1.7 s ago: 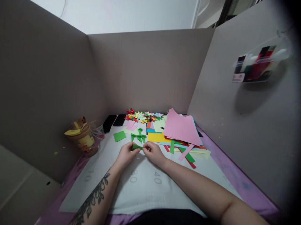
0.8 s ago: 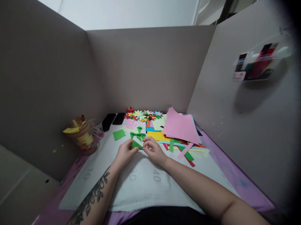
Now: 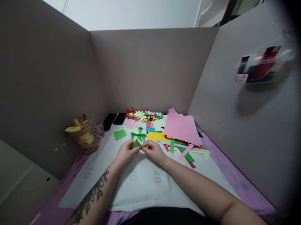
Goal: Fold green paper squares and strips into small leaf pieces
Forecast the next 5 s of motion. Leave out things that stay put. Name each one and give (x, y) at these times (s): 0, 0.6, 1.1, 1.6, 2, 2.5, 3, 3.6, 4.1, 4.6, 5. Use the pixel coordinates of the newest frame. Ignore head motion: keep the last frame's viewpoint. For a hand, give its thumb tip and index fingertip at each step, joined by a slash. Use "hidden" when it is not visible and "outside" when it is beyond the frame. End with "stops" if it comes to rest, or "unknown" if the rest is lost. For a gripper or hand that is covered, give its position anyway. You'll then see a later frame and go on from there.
folded green paper square: (137, 145) (136, 146) (135, 146) (137, 145) (142, 144) (148, 142) (147, 143) (148, 142) (148, 142) (151, 142) (146, 141)
left hand: (138, 149)/(136, 149) (140, 147)/(139, 149) (139, 147)/(139, 145) (139, 148)/(137, 143) (136, 143)/(135, 139) (141, 147)/(142, 148) (140, 148)/(141, 148) (141, 147)/(142, 146) (143, 147)/(140, 147) (143, 149)/(141, 148) (142, 147)/(139, 145)
right hand: (143, 149)/(142, 148) (145, 147)/(145, 146) (143, 149)/(143, 151) (143, 149)/(144, 151) (142, 148)/(145, 150) (144, 146)/(145, 145) (143, 148)/(144, 146) (144, 148)/(145, 145) (143, 146)/(144, 145) (145, 144)/(147, 142) (142, 147)/(144, 145)

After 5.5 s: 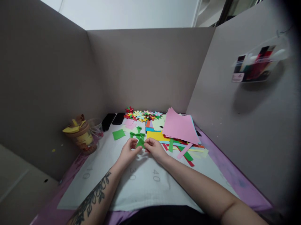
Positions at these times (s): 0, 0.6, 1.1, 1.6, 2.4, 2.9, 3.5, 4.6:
left hand: (142, 148)/(138, 142) (139, 146)/(138, 145) (138, 150)/(142, 145) (140, 147)/(140, 147) (141, 146)/(137, 148) (140, 147)/(139, 146) (143, 149)/(141, 145) (139, 144)/(135, 150)
right hand: (143, 144)/(145, 145) (146, 149)/(142, 147) (147, 147)/(145, 145) (145, 146)/(144, 145) (145, 144)/(148, 142) (146, 144)/(146, 145) (145, 147)/(148, 146) (143, 150)/(144, 152)

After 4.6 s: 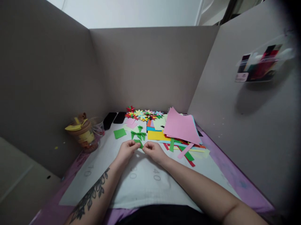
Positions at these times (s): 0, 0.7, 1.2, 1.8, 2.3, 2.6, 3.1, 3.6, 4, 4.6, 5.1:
folded green paper square: (140, 144) (142, 143) (142, 144) (143, 145) (142, 145) (144, 147) (144, 147) (144, 149) (142, 147) (142, 149) (144, 148)
left hand: (140, 144)/(136, 149) (140, 142)/(138, 141) (142, 146)/(141, 146) (144, 147)/(142, 147) (143, 147)/(143, 147) (143, 148)/(143, 147) (143, 148)/(143, 147) (144, 147)/(142, 148) (142, 145)/(140, 147) (143, 145)/(142, 149) (144, 145)/(142, 150)
right hand: (143, 149)/(145, 152) (147, 147)/(146, 143) (146, 143)/(146, 145) (144, 148)/(144, 144) (146, 147)/(146, 145) (148, 147)/(147, 144) (149, 146)/(147, 147) (146, 147)/(146, 151) (146, 146)/(145, 146) (147, 146)/(146, 149) (147, 147)/(146, 149)

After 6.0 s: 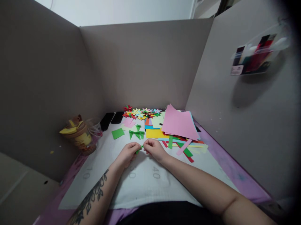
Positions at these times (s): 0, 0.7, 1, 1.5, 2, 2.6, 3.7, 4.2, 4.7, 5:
folded green paper square: (140, 149) (143, 151) (142, 148) (141, 145) (142, 151) (142, 151) (142, 153) (142, 155) (134, 146) (141, 149)
left hand: (142, 146)/(139, 149) (143, 149)/(142, 153) (142, 148)/(140, 152) (138, 142)/(137, 146) (141, 147)/(141, 150) (138, 147)/(140, 149) (141, 147)/(140, 151) (140, 148)/(140, 151) (132, 140)/(131, 144) (138, 143)/(138, 146)
right hand: (145, 147)/(145, 148) (145, 149)/(145, 151) (146, 146)/(146, 148) (146, 145)/(147, 147) (143, 148)/(144, 149) (142, 147)/(142, 149) (142, 149)/(143, 150) (142, 150)/(143, 152) (144, 148)/(144, 150) (144, 153)/(139, 145)

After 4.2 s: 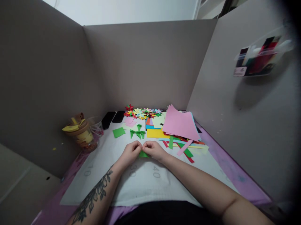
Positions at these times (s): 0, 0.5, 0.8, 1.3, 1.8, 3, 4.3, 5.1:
folded green paper square: (143, 154) (135, 145) (142, 148) (143, 147) (140, 156) (145, 144) stops
left hand: (141, 147)/(141, 150) (133, 139)/(132, 143) (139, 142)/(139, 145) (138, 141)/(138, 138) (142, 145)/(140, 136) (142, 148)/(140, 147) (141, 146)/(142, 149) (143, 148)/(143, 153)
right hand: (143, 149)/(144, 151) (144, 148)/(145, 149) (144, 152)/(140, 144) (145, 147)/(144, 143) (141, 149)/(146, 146) (147, 141)/(148, 136) (146, 138)/(147, 141) (144, 145)/(147, 145)

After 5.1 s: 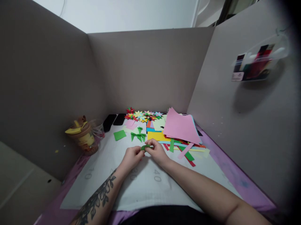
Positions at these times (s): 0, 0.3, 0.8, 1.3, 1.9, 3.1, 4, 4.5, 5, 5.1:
left hand: (144, 151)/(144, 156) (143, 150)/(144, 155) (142, 150)/(146, 150) (140, 150)/(146, 147) (142, 151)/(148, 147) (145, 149)/(144, 151) stops
right hand: (145, 148)/(148, 148) (149, 142)/(148, 142) (146, 145)/(146, 144) (146, 149)/(145, 148) stops

